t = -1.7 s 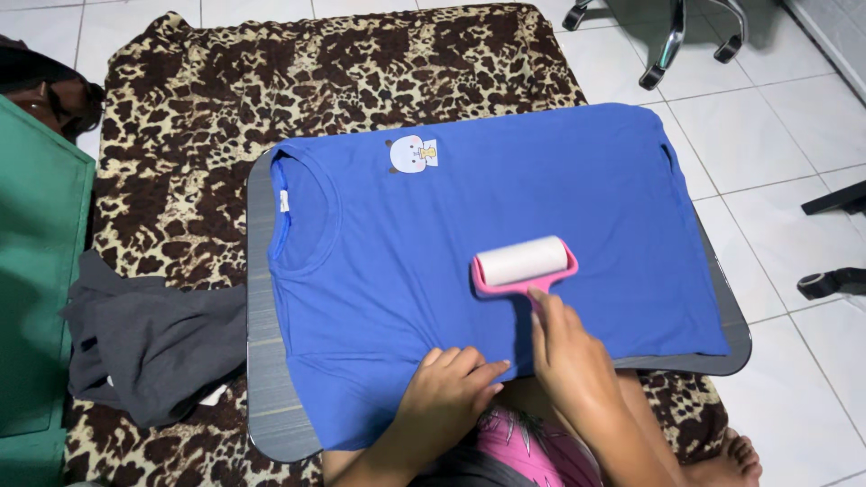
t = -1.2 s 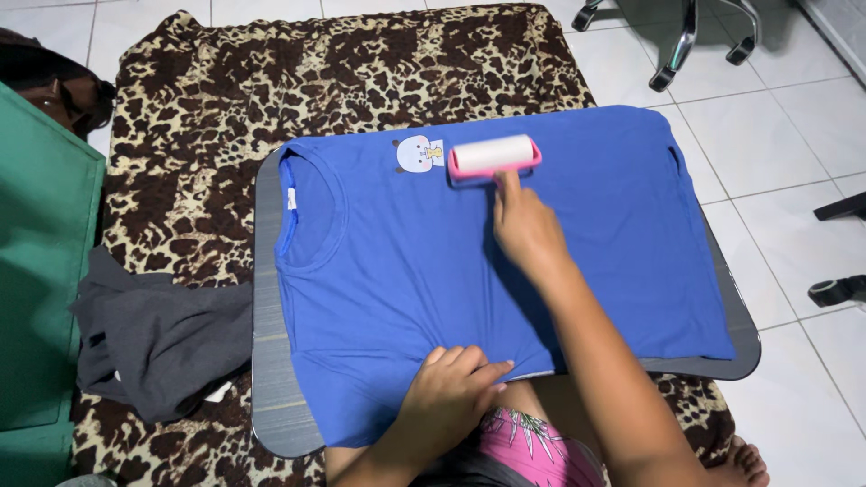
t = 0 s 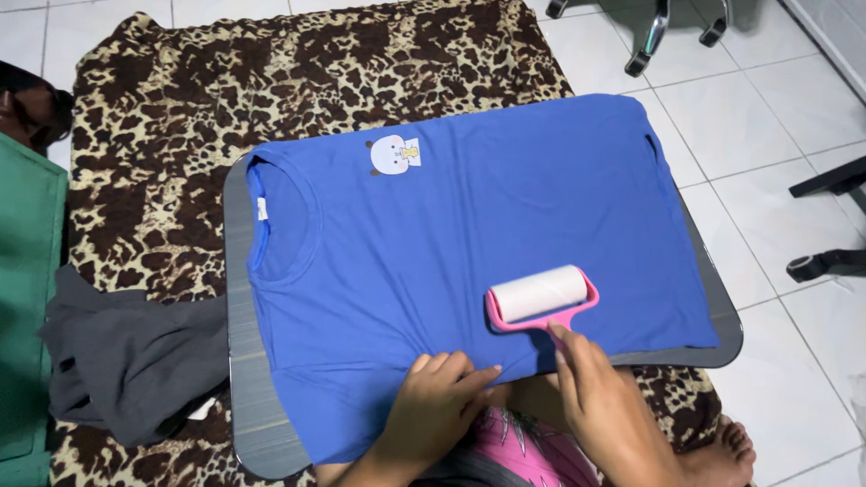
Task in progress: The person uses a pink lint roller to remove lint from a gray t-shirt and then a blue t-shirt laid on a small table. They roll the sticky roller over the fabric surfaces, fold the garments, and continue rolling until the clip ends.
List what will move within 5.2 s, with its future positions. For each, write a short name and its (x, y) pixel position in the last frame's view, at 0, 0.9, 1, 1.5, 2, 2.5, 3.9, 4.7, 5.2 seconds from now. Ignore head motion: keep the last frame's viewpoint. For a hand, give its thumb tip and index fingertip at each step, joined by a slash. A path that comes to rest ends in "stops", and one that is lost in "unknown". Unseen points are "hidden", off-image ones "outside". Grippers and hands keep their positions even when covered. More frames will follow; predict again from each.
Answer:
pink lint roller: (543, 300) (491, 161) (487, 144) (510, 75) (585, 256) (550, 170) (622, 261) (577, 121) (616, 77)
left hand: (486, 396)/(493, 371) (491, 395)/(496, 376) (491, 394)/(497, 376) (514, 392)/(512, 373) (587, 370)/(595, 359) (598, 388)/(596, 382) (591, 376)/(600, 370) (594, 373)/(623, 356) (596, 381)/(628, 361)
right hand: (557, 355)/(555, 320) (498, 192)/(502, 177) (493, 172)/(498, 160) (542, 109)/(536, 96) (609, 294)/(603, 269) (564, 206)/(564, 186) (638, 308)/(634, 281) (586, 150)/(587, 135) (637, 122)/(640, 107)

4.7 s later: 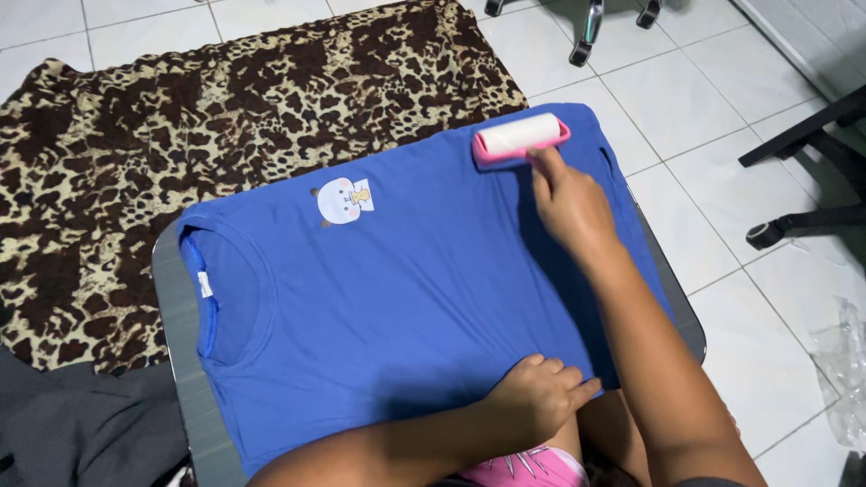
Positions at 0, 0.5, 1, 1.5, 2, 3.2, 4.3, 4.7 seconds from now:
pink lint roller: (522, 141) (555, 94) (666, 315) (633, 240) (601, 172) (627, 318) (544, 150) (508, 106)
left hand: (568, 406)/(596, 383) (571, 414)/(602, 389) (605, 383)/(632, 349) (602, 395)/(632, 364) (600, 396)/(633, 366) (607, 398)/(622, 379) (605, 402)/(613, 389) (595, 408)/(590, 405)
right hand: (534, 171)/(534, 154) (582, 140)/(584, 122) (691, 369)/(686, 341) (655, 276)/(651, 252) (613, 203)/(613, 178) (650, 353)/(646, 332) (560, 177)/(560, 160) (518, 113)/(523, 106)

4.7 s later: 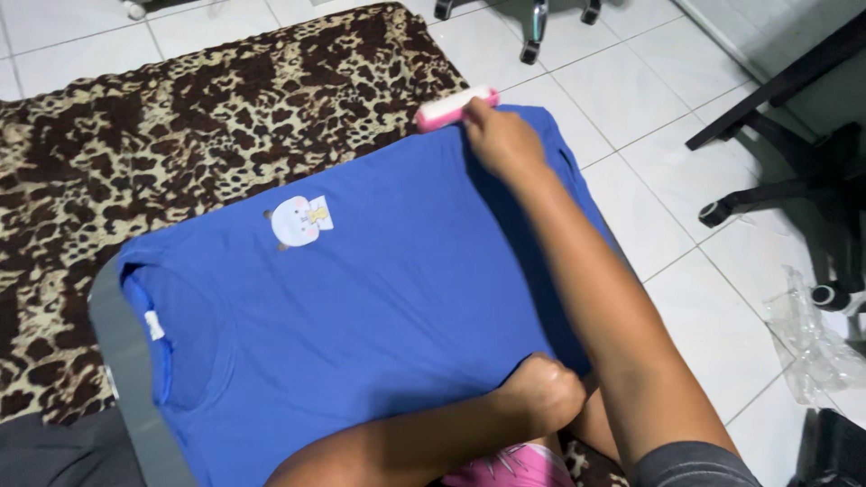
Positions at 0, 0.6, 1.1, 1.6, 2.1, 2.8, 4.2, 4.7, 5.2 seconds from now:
pink lint roller: (457, 110) (671, 342) (628, 290) (600, 225) (579, 162) (583, 233) (553, 268) (511, 224) (461, 150)
left hand: (571, 400)/(566, 397) (579, 389)/(599, 364) (575, 390)/(605, 357) (576, 391)/(606, 357) (580, 391)/(611, 357) (578, 394)/(603, 358) (576, 399)/(595, 371) (580, 395)/(591, 374) (576, 398)/(569, 398)
right hand: (468, 116)/(472, 108) (704, 386)/(698, 361) (659, 331)/(655, 309) (627, 254)/(626, 239) (603, 187)/(605, 173) (605, 270)/(605, 248) (577, 305)/(571, 278) (533, 254)/(531, 236) (481, 169)/(484, 156)

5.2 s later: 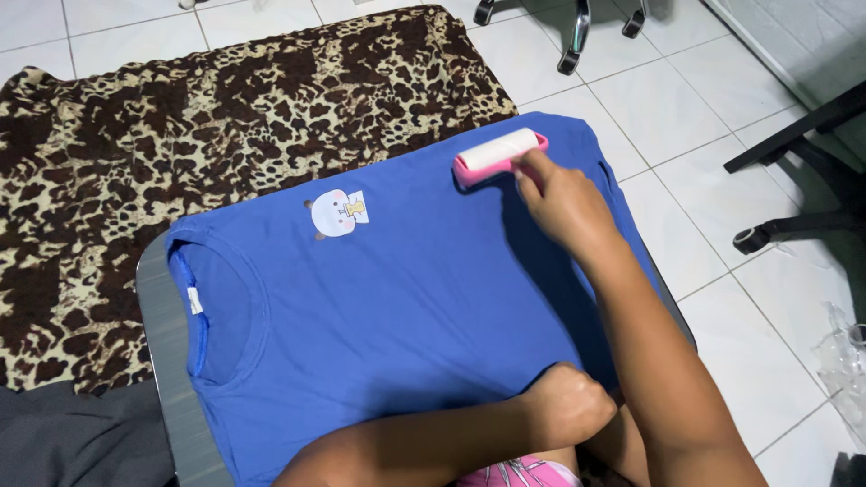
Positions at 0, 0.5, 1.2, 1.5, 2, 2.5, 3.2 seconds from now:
pink lint roller: (501, 157) (484, 103) (521, 292) (493, 244) (437, 157) (503, 271) (462, 254)
left hand: (594, 415)/(587, 415) (592, 421)/(579, 424) (601, 405)/(616, 393) (612, 395)/(627, 384) (596, 409)/(597, 409) (602, 410)/(618, 395) (608, 410)/(616, 404)
right hand: (519, 178)/(522, 165) (503, 150)/(507, 134) (548, 336)/(544, 312) (514, 286)/(515, 263) (453, 183)/(454, 167) (535, 309)/(532, 284) (490, 287)/(485, 266)

